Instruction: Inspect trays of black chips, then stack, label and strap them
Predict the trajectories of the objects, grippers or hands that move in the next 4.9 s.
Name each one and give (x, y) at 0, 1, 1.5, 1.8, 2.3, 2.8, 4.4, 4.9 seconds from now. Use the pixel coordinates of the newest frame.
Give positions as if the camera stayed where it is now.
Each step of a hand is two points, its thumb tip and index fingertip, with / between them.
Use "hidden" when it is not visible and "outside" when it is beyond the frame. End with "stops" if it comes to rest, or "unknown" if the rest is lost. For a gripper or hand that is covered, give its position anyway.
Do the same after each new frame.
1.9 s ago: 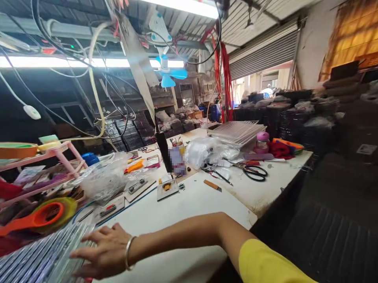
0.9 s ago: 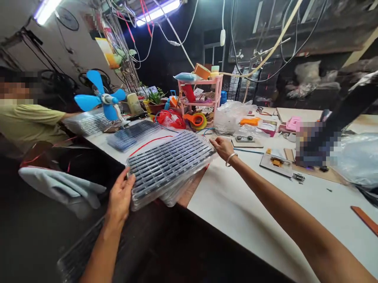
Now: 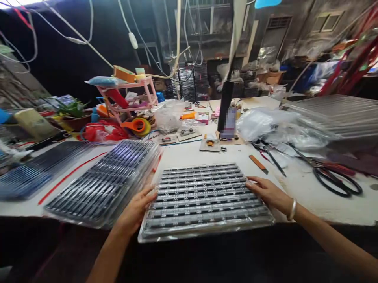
clear tray of black chips: (204, 200) (217, 191) (215, 215) (217, 216) (212, 192) (214, 187) stops
clear ribbed plastic tray lid: (204, 197) (216, 189) (215, 212) (218, 213) (212, 190) (214, 185) hidden hidden
left hand: (161, 193)/(164, 186) (162, 203)/(171, 186) (159, 216)/(168, 198) (156, 212)/(168, 196) (169, 171)/(169, 173) (170, 185)/(169, 177) (196, 228)/(200, 212) (199, 222)/(203, 212)

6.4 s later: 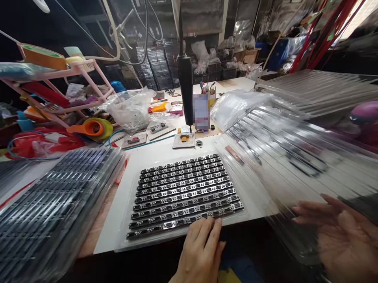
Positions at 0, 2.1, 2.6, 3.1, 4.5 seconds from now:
clear ribbed plastic tray lid: (295, 173) hidden hidden (185, 198) (183, 194)
left hand: (218, 241)/(222, 220) (131, 216)/(132, 204) (111, 209)/(120, 201) (120, 211)/(124, 203) (126, 208)/(129, 193)

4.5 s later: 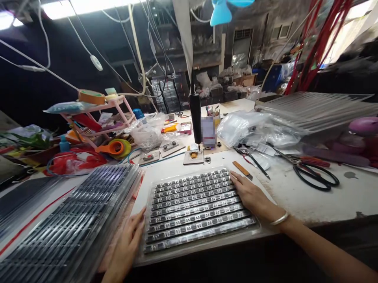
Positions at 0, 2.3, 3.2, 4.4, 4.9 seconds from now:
clear tray of black chips: (196, 211) (201, 202) (201, 210) stops
clear ribbed plastic tray lid: (196, 208) (201, 199) (201, 206) hidden (90, 213)
left hand: (145, 221)/(147, 206) (153, 187)/(154, 197) (155, 217)/(153, 209) unknown
right hand: (241, 186)/(226, 176) (228, 169)/(233, 180) (244, 194)/(242, 189) unknown

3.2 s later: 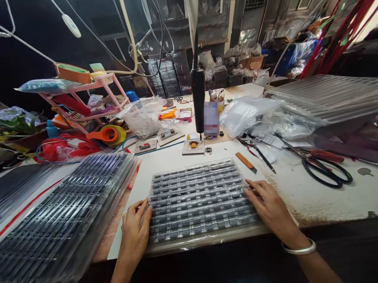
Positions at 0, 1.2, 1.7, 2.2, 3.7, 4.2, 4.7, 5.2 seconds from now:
clear ribbed plastic tray lid: (200, 201) hidden (67, 212) (81, 206) stops

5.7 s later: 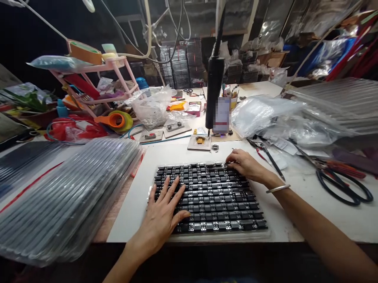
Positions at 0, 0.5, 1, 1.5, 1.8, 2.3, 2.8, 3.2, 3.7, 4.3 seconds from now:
left hand: (189, 212)/(187, 187) (219, 197)/(219, 171) (229, 185)/(224, 164) (234, 183)/(228, 162) (236, 186)/(231, 165) (235, 185)/(231, 163) (227, 189)/(221, 169) (222, 206)/(221, 183) (237, 193)/(234, 192) (238, 193)/(236, 190)
right hand: (229, 164)/(227, 165) (228, 161)/(226, 163) (237, 160)/(234, 161) (237, 164)/(235, 162) (239, 161)/(236, 160) (240, 158)/(236, 156) (229, 161)/(230, 150) (257, 182)/(247, 181) (251, 191)/(251, 191) (248, 190)/(243, 190)

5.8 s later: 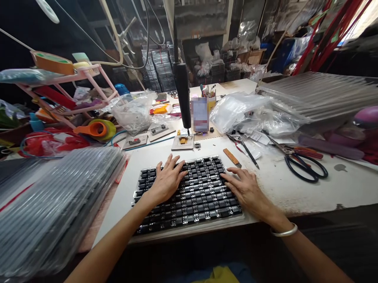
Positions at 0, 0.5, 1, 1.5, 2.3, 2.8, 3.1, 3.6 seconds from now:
clear tray of black chips: (188, 193) (188, 193) (184, 197) (180, 197) (181, 197) (179, 196) (178, 197) (176, 198)
left hand: (185, 171)/(185, 162) (185, 165)/(182, 151) (130, 213)/(130, 196) (134, 205)/(135, 191) (140, 213)/(134, 188) (148, 183)/(144, 168) (134, 186)/(132, 172) (137, 225)/(124, 201)
right hand: (228, 182)/(222, 175) (237, 178)/(231, 169) (235, 186)/(232, 175) (230, 185)/(230, 177) (231, 185)/(231, 177) (232, 185)/(230, 175) (233, 184)/(228, 174) (219, 183)/(213, 173)

